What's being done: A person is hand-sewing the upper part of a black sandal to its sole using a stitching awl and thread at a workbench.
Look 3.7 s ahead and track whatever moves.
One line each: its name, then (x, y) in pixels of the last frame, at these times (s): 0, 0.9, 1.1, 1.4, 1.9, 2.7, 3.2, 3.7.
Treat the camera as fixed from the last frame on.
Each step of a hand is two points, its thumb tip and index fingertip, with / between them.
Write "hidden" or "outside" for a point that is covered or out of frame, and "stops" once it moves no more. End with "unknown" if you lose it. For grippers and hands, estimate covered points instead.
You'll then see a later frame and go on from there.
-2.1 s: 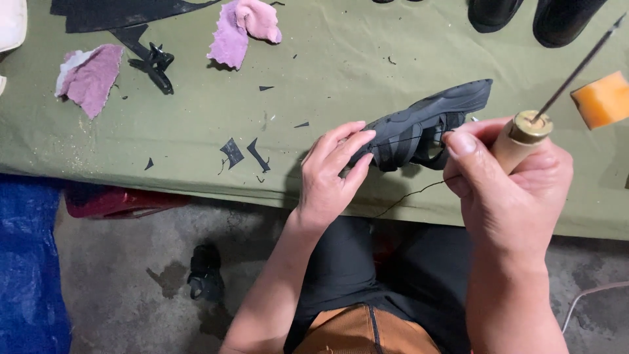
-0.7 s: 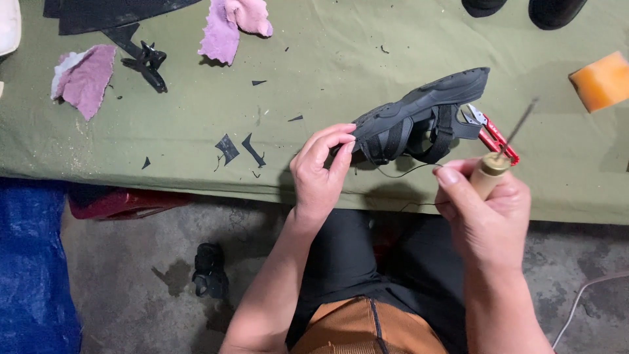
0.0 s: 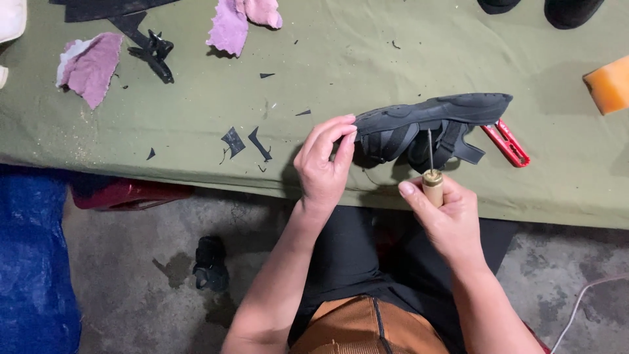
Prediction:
black strappy sandal: (425, 126) (419, 85) (418, 84) (420, 85) (420, 92) (413, 95) (415, 105) (419, 114)
wooden-handled stitching awl: (432, 182) (412, 119) (411, 119) (412, 120) (412, 122) (410, 126) (415, 137) (417, 141)
black sewing thread: (378, 167) (371, 158) (371, 157) (358, 88) (351, 76) (346, 73) (357, 96) (363, 170)
left hand: (353, 130)/(355, 126) (347, 88)/(350, 84) (344, 88)/(348, 83) (340, 80)/(346, 75) (329, 62)/(335, 55) (324, 57)/(331, 55) (337, 86)/(343, 80) (348, 119)/(354, 112)
right hand: (405, 184)/(408, 186) (397, 124)/(411, 121) (395, 124)/(411, 122) (396, 125)/(411, 123) (395, 129)/(414, 133) (392, 133)/(405, 134) (399, 143)/(416, 142) (384, 144)/(392, 125)

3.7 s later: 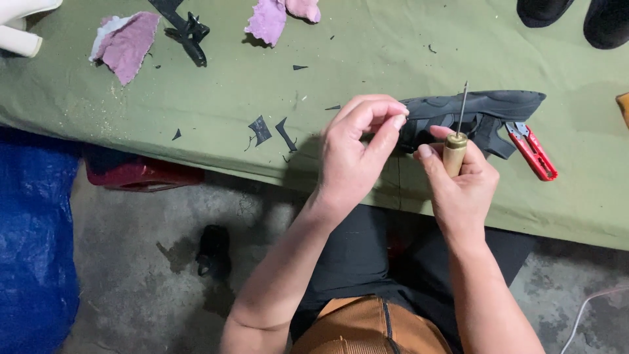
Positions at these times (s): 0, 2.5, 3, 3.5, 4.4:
black strappy sandal: (466, 118) (458, 129) (458, 132) (457, 129) (407, 127)
wooden-handled stitching awl: (456, 146) hidden hidden hidden (401, 105)
black sewing thread: (400, 169) hidden hidden hidden (539, 106)
left hand: (396, 116)/(404, 109) (377, 116)/(393, 91) (381, 114)/(398, 90) (380, 116)/(397, 86) (371, 125)/(366, 113)

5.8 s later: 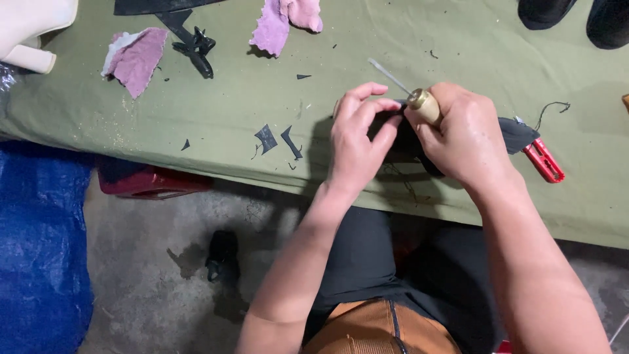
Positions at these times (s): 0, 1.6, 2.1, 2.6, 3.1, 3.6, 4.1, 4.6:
black strappy sandal: (413, 138) (458, 134) (462, 135) (447, 133) (427, 130) (450, 111) (461, 108) (464, 112)
wooden-handled stitching awl: (421, 101) hidden hidden (598, 65) (471, 111) (522, 118) (471, 160) (448, 155)
black sewing thread: (550, 106) hidden hidden (461, 106) (595, 123) stops
left hand: (396, 116)/(394, 106) (399, 129)/(395, 103) (401, 128)/(400, 99) (372, 134)/(372, 115) (376, 124)/(382, 103) (384, 120)/(382, 98) (385, 118)/(385, 98) (394, 126)/(392, 99)

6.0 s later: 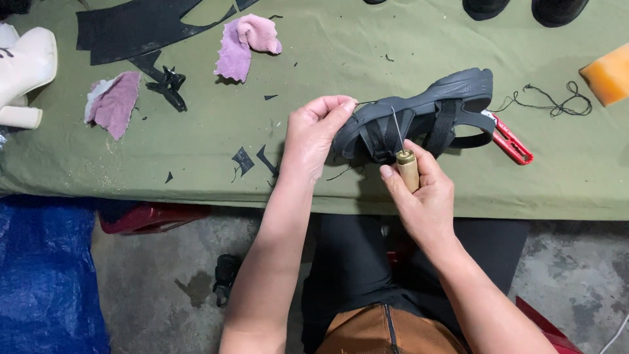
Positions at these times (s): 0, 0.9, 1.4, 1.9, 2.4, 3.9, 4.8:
wooden-handled stitching awl: (405, 161) (405, 162) (406, 162) (404, 164) (407, 168) (405, 120) (448, 95)
black sewing thread: (550, 102) (551, 102) (555, 104) (545, 104) (552, 104) (540, 103) (342, 104)
left hand: (354, 104)/(354, 98) (356, 117)/(358, 115) (332, 102)/(337, 97) (322, 121)/(325, 114) (352, 124)/(354, 107) (368, 134)/(375, 123) (239, 131)/(238, 119)
right hand: (386, 171)/(401, 144) (388, 171)/(400, 143) (387, 174)/(401, 145) (385, 173)/(399, 147) (389, 179)/(401, 152) (373, 144)/(376, 127) (409, 110)/(418, 106)

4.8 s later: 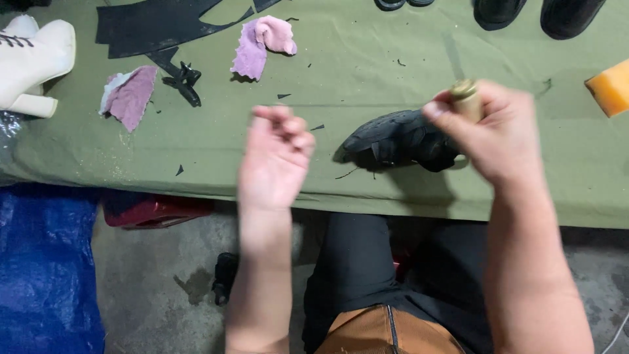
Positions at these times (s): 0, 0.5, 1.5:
wooden-handled stitching awl: (465, 95) outside hidden
black sewing thread: (354, 105) (335, 93) (251, 238)
left hand: (262, 122)/(261, 111) (104, 156)/(99, 154) (175, 288)/(179, 289)
right hand: (427, 109)/(435, 106) (581, 24)/(587, 20) (535, 27)/(547, 34)

